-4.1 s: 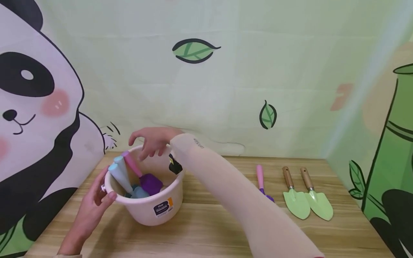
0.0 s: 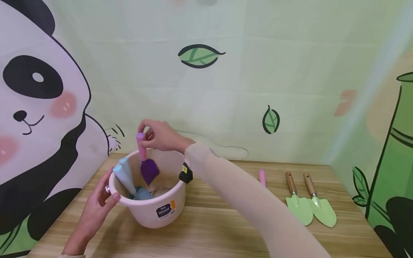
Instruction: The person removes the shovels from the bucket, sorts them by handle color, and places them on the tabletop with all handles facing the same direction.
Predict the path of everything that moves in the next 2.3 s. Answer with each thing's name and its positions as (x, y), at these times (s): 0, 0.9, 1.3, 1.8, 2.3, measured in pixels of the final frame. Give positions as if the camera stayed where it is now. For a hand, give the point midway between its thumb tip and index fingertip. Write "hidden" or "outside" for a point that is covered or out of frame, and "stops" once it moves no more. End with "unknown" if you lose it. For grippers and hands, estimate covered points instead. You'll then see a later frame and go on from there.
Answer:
purple shovel with pink handle: (146, 161) (150, 139) (166, 128) (190, 126) (208, 130)
right hand: (143, 139) (149, 112) (166, 99) (188, 97) (206, 102)

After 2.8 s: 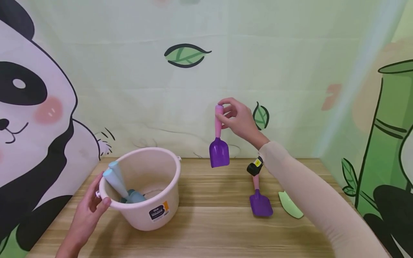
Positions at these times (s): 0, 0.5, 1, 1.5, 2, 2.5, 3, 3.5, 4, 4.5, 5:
purple shovel with pink handle: (219, 140) (230, 147) (236, 158) (240, 165) (238, 175) (239, 180) (240, 185) (239, 190) stops
right hand: (214, 112) (225, 120) (230, 131) (233, 138) (232, 146) (232, 152) (233, 156) (232, 162) (232, 163) stops

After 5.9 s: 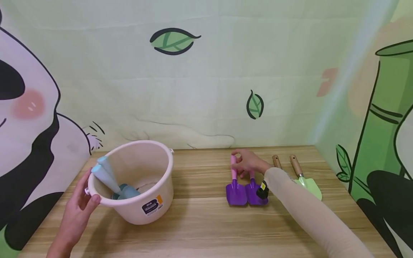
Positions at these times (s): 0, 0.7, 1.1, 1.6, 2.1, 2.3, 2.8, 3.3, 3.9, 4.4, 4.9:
right hand: (228, 158) (225, 149) (222, 149) (220, 150) (214, 145) (211, 142) (204, 134) (195, 128) (176, 127) (152, 132) (124, 149)

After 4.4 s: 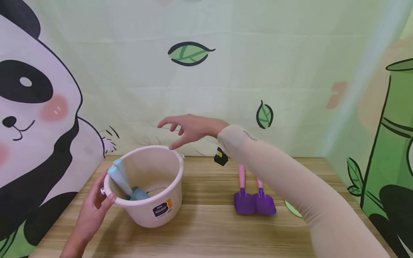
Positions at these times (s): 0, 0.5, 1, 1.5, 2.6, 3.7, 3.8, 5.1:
light blue shovel: (126, 188) (126, 188) (126, 188) (126, 188) (127, 188) (132, 181) (134, 180) (139, 159)
right hand: (165, 137) (139, 151) (125, 162) (119, 169) (118, 176) (127, 165) (129, 163) (133, 133)

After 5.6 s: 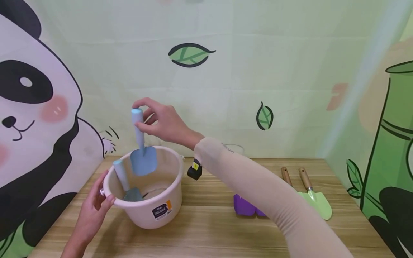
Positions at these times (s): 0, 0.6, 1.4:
light blue shovel: (142, 146) (151, 133) (188, 118)
right hand: (138, 118) (150, 103) (188, 90)

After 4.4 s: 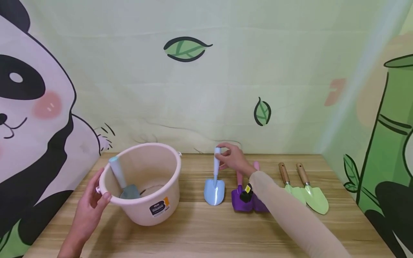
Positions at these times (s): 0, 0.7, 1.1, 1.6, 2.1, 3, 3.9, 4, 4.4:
right hand: (213, 150) (213, 155) (213, 157) (213, 159) (213, 160) (214, 157) (211, 149) (210, 148) (206, 141)

